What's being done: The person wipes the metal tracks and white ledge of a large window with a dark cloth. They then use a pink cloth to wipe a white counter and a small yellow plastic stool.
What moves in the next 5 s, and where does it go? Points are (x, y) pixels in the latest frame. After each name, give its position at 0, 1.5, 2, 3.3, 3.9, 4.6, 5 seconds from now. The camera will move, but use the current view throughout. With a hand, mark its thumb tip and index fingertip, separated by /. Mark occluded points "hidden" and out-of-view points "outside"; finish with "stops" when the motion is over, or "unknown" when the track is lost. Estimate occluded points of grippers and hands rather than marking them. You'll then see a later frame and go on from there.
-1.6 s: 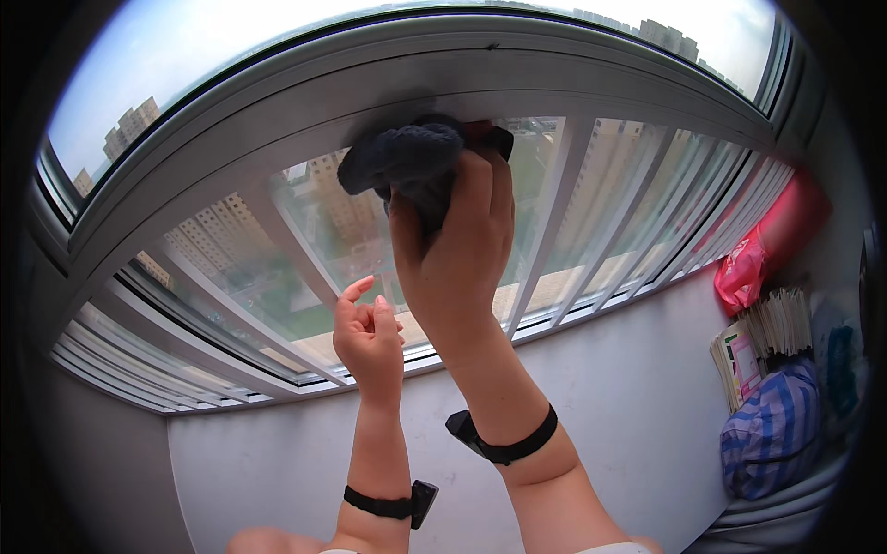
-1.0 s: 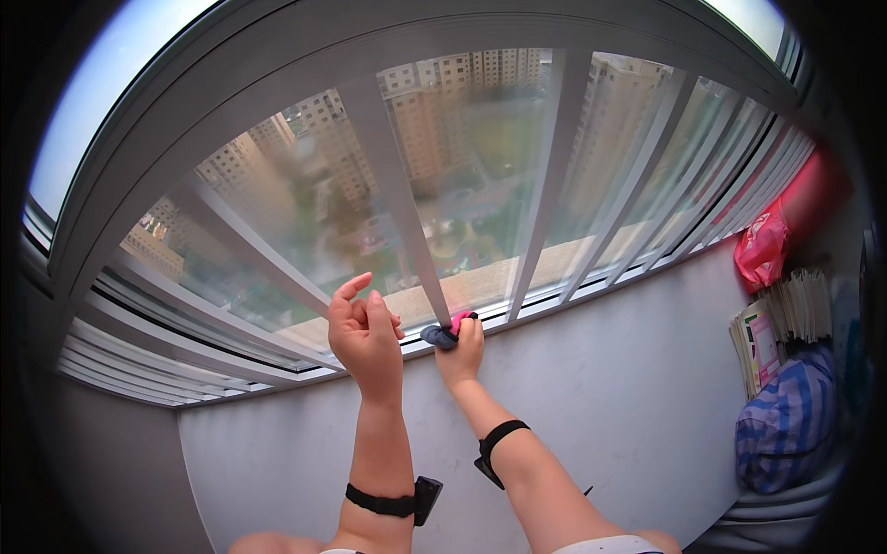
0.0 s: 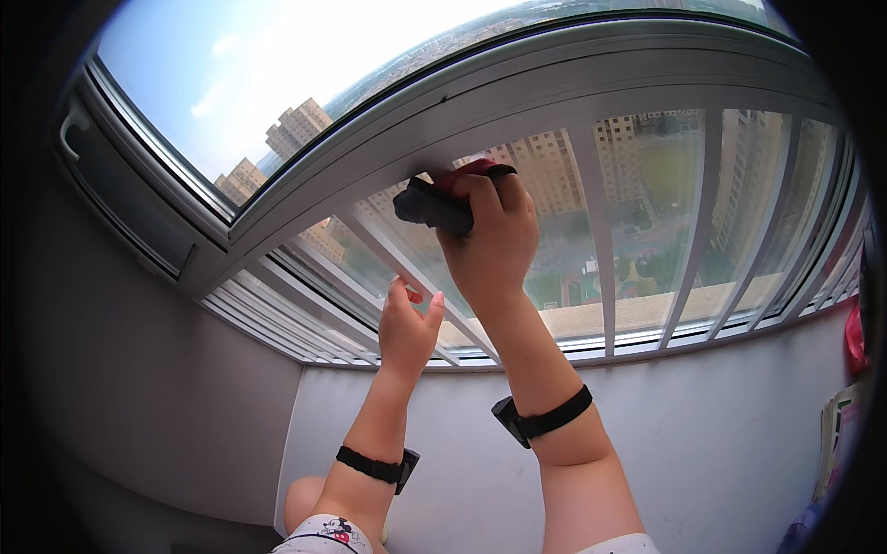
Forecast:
dark gray and pink cloth: (446, 198) (452, 217) (492, 274) (531, 339) (547, 361) (586, 362) (654, 352)
left hand: (444, 299)/(413, 283) (377, 288)/(365, 290) (364, 281)/(357, 291) (377, 286)/(369, 292) (384, 287)/(378, 294) (373, 289)/(370, 298) (363, 287)/(363, 294)
right hand: (450, 215)/(459, 191) (447, 229)/(453, 199) (478, 287)/(494, 264) (529, 336)/(538, 335) (545, 373)/(548, 360) (581, 378)/(585, 359) (651, 361)/(656, 346)

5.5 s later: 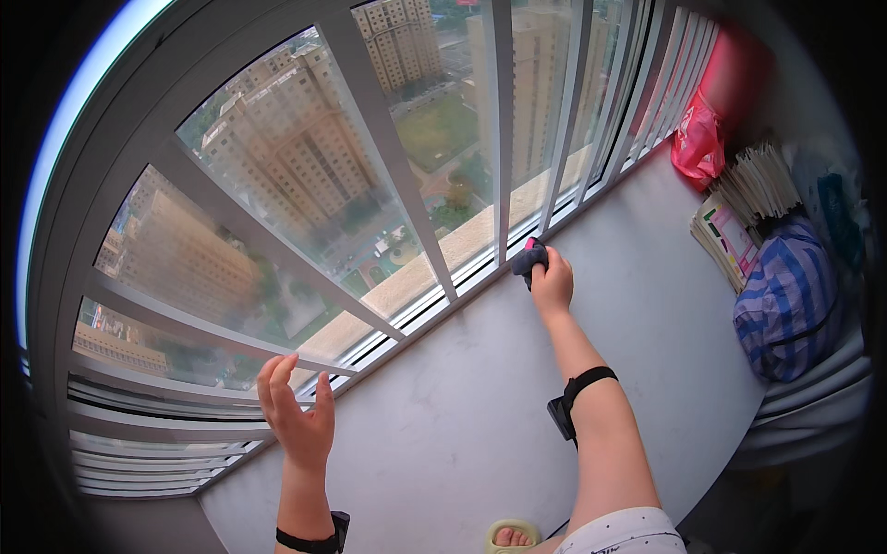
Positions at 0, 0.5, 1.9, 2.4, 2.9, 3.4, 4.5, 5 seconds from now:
dark gray and pink cloth: (529, 259) (536, 257) (560, 237) (425, 379) (176, 272) (386, 339) (312, 378) (159, 326)
left hand: (311, 375)/(281, 361) (361, 302)/(348, 322) (353, 310)/(352, 341) (376, 339)/(370, 355) (286, 400)/(296, 399) (278, 414)/(288, 409) (248, 424)/(255, 421) (253, 426)/(260, 423)
right hand: (535, 262)/(534, 252) (554, 245)/(552, 247) (565, 248)/(564, 242) (432, 381)/(431, 369) (187, 277)/(160, 260) (386, 340)/(394, 333) (310, 376)/(312, 370) (163, 348)/(155, 340)

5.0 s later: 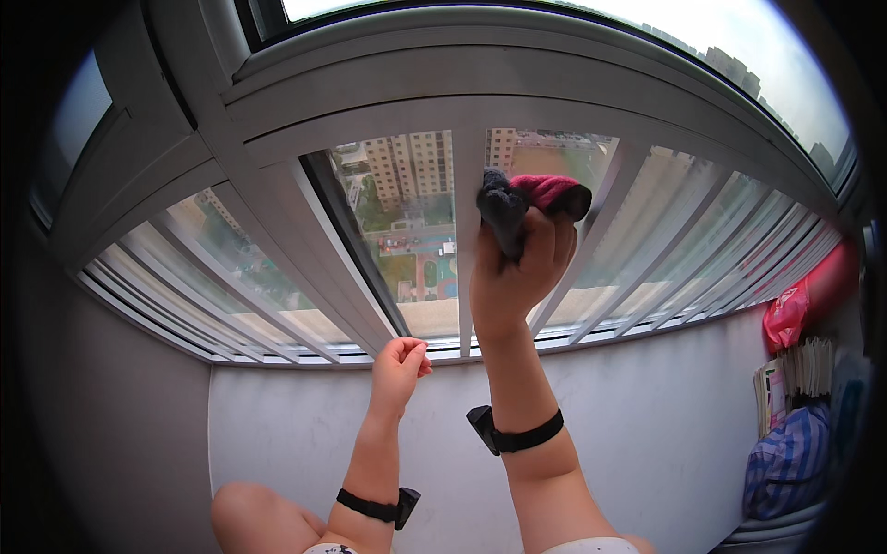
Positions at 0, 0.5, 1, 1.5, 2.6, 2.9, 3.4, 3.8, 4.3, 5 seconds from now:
dark gray and pink cloth: (525, 204) (503, 331) (530, 173) (503, 346) (463, 236) (469, 352) (442, 347) (410, 186) (434, 296) (390, 244)
left hand: (418, 345)/(424, 346) (420, 341)/(424, 342) (426, 346)/(429, 346) (432, 346)/(435, 347) (425, 269)/(415, 252) (434, 350)/(431, 336) (458, 360)/(431, 321) (468, 229)/(409, 168) (455, 316)/(440, 281) (432, 274)/(383, 236)
right hand: (487, 221)/(512, 211) (491, 331)/(508, 327) (500, 212)/(527, 179) (493, 353)/(503, 348) (426, 274)/(442, 266) (465, 357)/(471, 350) (458, 356)/(444, 342) (513, 298)/(506, 297) (482, 312)/(479, 310) (459, 313)/(473, 307)

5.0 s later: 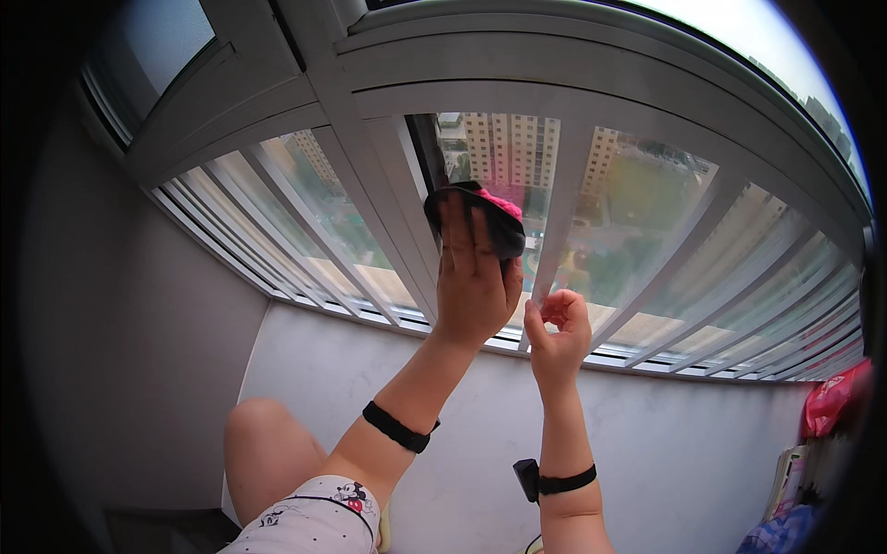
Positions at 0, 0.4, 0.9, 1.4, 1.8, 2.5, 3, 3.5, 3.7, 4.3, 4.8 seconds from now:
dark gray and pink cloth: (480, 217) (497, 328) (510, 346) (489, 343) (513, 348) (487, 337) (481, 343) (512, 343) (513, 360) (546, 365) (505, 392)
left hand: (514, 257)/(475, 207) (517, 352)/(487, 320) (521, 362)/(508, 347) (493, 359)/(484, 342) (515, 369)/(510, 349) (485, 359)/(475, 334) (483, 368)/(476, 348) (511, 369)/(511, 349) (509, 369)/(516, 348) (530, 379)/(537, 363) (486, 394)/(500, 386)
right hand: (530, 302)/(545, 300) (532, 304)/(554, 301) (528, 304)/(553, 298) (527, 303)/(551, 299) (529, 302)/(553, 299) (532, 303)/(555, 299) (531, 302)/(553, 296) (533, 304)/(555, 298) (529, 303)/(553, 296) (580, 317)/(578, 312) (591, 292)/(580, 266)

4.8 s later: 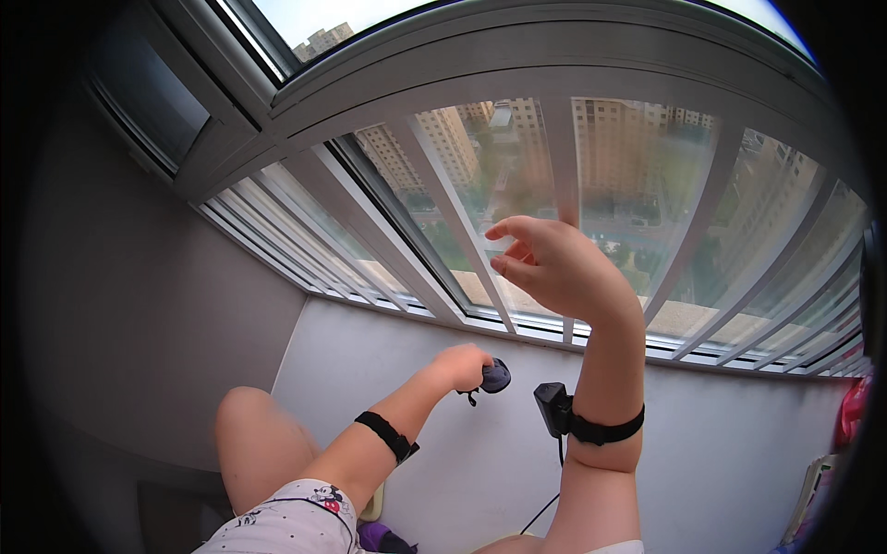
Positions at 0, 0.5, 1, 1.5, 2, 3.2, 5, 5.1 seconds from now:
dark gray and pink cloth: (491, 375) (382, 315) (355, 333) (365, 320) (294, 188) (411, 320) (452, 336) (452, 336)
left hand: (471, 375)/(488, 370) (368, 311)/(373, 295) (353, 299)/(366, 290) (371, 309)/(382, 306) (339, 284)/(353, 285) (310, 266)/(318, 260) (323, 265)/(330, 259) (322, 265)/(328, 260)
right hand: (496, 264)/(497, 244) (372, 288)/(391, 269) (369, 323)/(369, 313) (351, 332)/(367, 306) (303, 213)/(281, 189) (418, 326)/(414, 313) (447, 349)/(459, 325) (445, 347)/(465, 325)

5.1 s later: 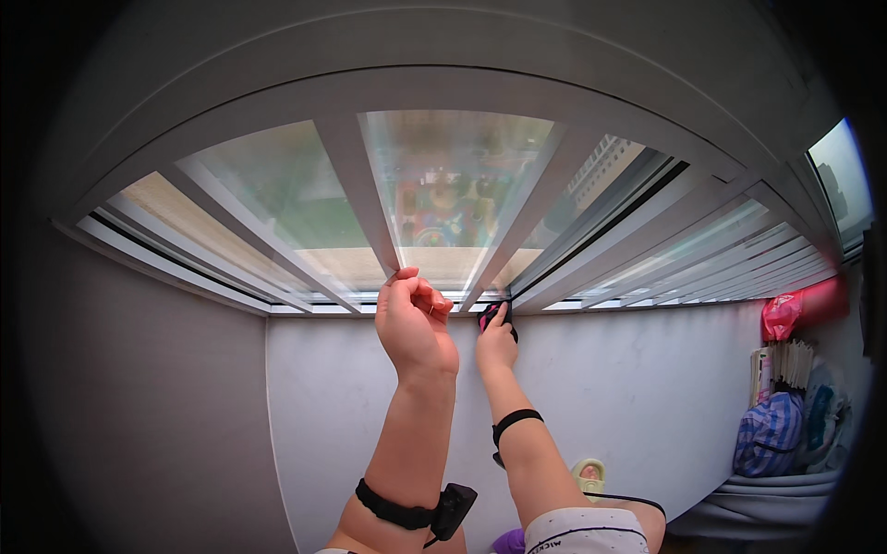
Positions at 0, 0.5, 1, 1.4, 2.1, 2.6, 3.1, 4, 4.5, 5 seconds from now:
dark gray and pink cloth: (495, 319) (492, 315) (481, 350) (480, 326) (473, 326) (491, 299) (530, 268) (514, 232) (509, 230) (495, 137)
left hand: (416, 282)/(415, 270) (409, 283)/(408, 269) (404, 284)/(403, 270) (420, 283)/(420, 271) (420, 281)/(420, 266) (431, 282)/(431, 269) (391, 288)/(391, 272) (438, 294)/(435, 275) (487, 295)/(494, 280) (397, 288)/(394, 270)
right hand: (491, 332)/(509, 304) (489, 328)/(505, 313) (483, 341)/(486, 345) (478, 336)/(487, 319) (474, 322)/(473, 313) (492, 295)/(492, 291) (515, 279)/(529, 264) (493, 238)/(511, 227) (506, 252)/(515, 237) (443, 214)/(459, 178)

